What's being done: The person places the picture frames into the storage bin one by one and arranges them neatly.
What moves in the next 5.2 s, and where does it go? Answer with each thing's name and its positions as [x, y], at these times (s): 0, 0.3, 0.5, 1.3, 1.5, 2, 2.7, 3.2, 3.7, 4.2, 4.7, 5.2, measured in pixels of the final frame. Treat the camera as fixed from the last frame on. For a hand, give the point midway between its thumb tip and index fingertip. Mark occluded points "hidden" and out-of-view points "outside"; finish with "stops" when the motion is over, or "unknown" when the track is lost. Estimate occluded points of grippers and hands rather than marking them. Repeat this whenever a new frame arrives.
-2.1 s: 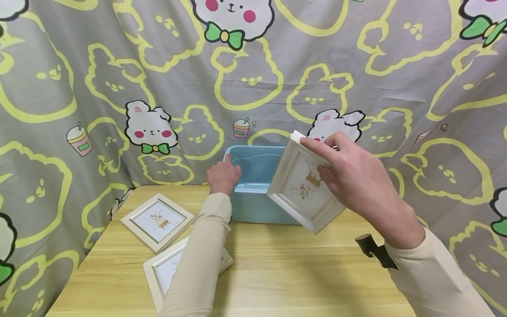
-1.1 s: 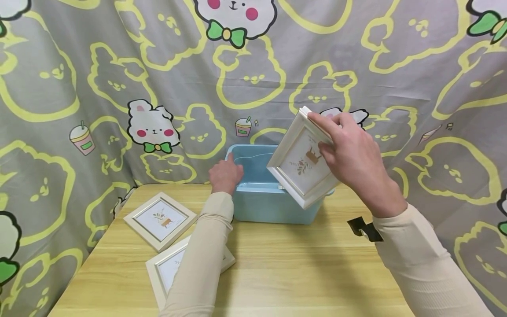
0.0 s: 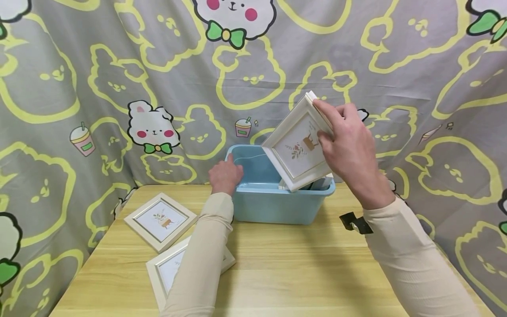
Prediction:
white picture frame with plant drawing: [301, 144] [301, 143] [302, 143] [297, 150] [298, 152] [297, 156] [296, 161] [293, 162] [292, 162] [291, 162] [290, 164] [288, 166]
right hand: [320, 116] [319, 115] [320, 115] [313, 124] [314, 125] [312, 129] [309, 134] [303, 137] [298, 138] [297, 138] [297, 142] [293, 145]

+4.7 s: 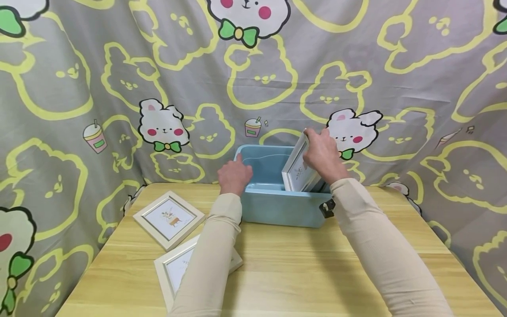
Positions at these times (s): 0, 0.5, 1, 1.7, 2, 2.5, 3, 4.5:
white picture frame with plant drawing: [301, 166] [298, 168] [297, 170] stops
right hand: [308, 143] [304, 146] [301, 150] [301, 151] [302, 152] [301, 156] [301, 156] [302, 160]

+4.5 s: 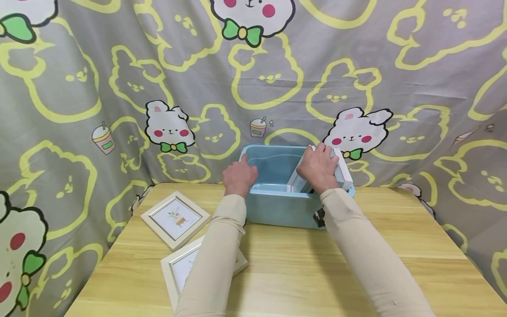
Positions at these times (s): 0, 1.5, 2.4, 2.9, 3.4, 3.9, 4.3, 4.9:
left hand: [248, 160] [248, 161] [249, 160] [248, 157] [248, 164] [245, 176] [244, 181] [243, 201]
right hand: [308, 161] [322, 172] [338, 182] stops

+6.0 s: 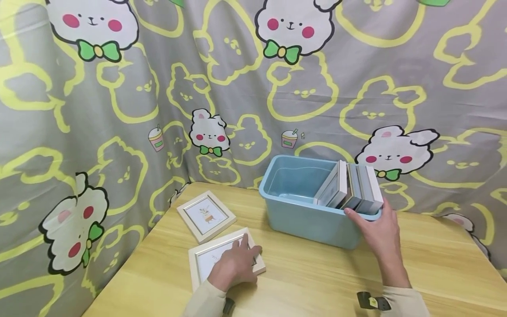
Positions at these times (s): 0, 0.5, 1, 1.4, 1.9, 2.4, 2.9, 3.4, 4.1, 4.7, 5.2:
cream picture frame with plant drawing: [224, 262] [224, 262] [224, 262] [223, 262] [222, 257] [224, 252] [227, 246] [234, 238] [243, 231] [242, 226] [240, 226]
left hand: [258, 267] [251, 268] [250, 270] [253, 269] [252, 259] [250, 248] [250, 243] [250, 238] [249, 231] [244, 228] [246, 225]

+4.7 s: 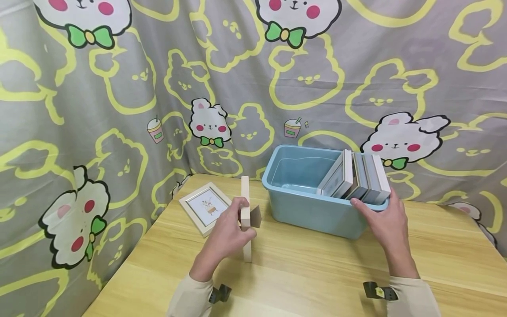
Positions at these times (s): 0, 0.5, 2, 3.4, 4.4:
cream picture frame with plant drawing: [246, 218] [244, 218] [244, 220] [246, 204] [257, 172]
left hand: [248, 220] [250, 217] [248, 193] [250, 170] [264, 138]

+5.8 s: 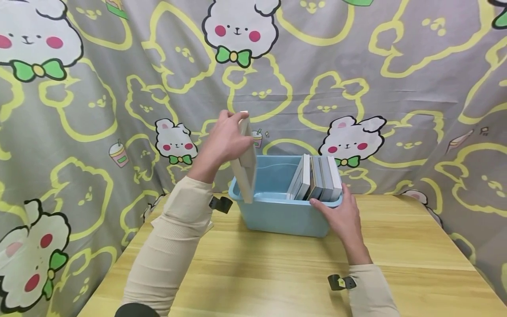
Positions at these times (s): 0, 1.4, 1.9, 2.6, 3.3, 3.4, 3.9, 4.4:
cream picture frame with plant drawing: [245, 161] [274, 165] [277, 171] [280, 177] [281, 181] stops
left hand: [250, 125] [279, 134] [282, 142] [285, 150] [287, 158] [285, 158] [287, 160] [288, 163]

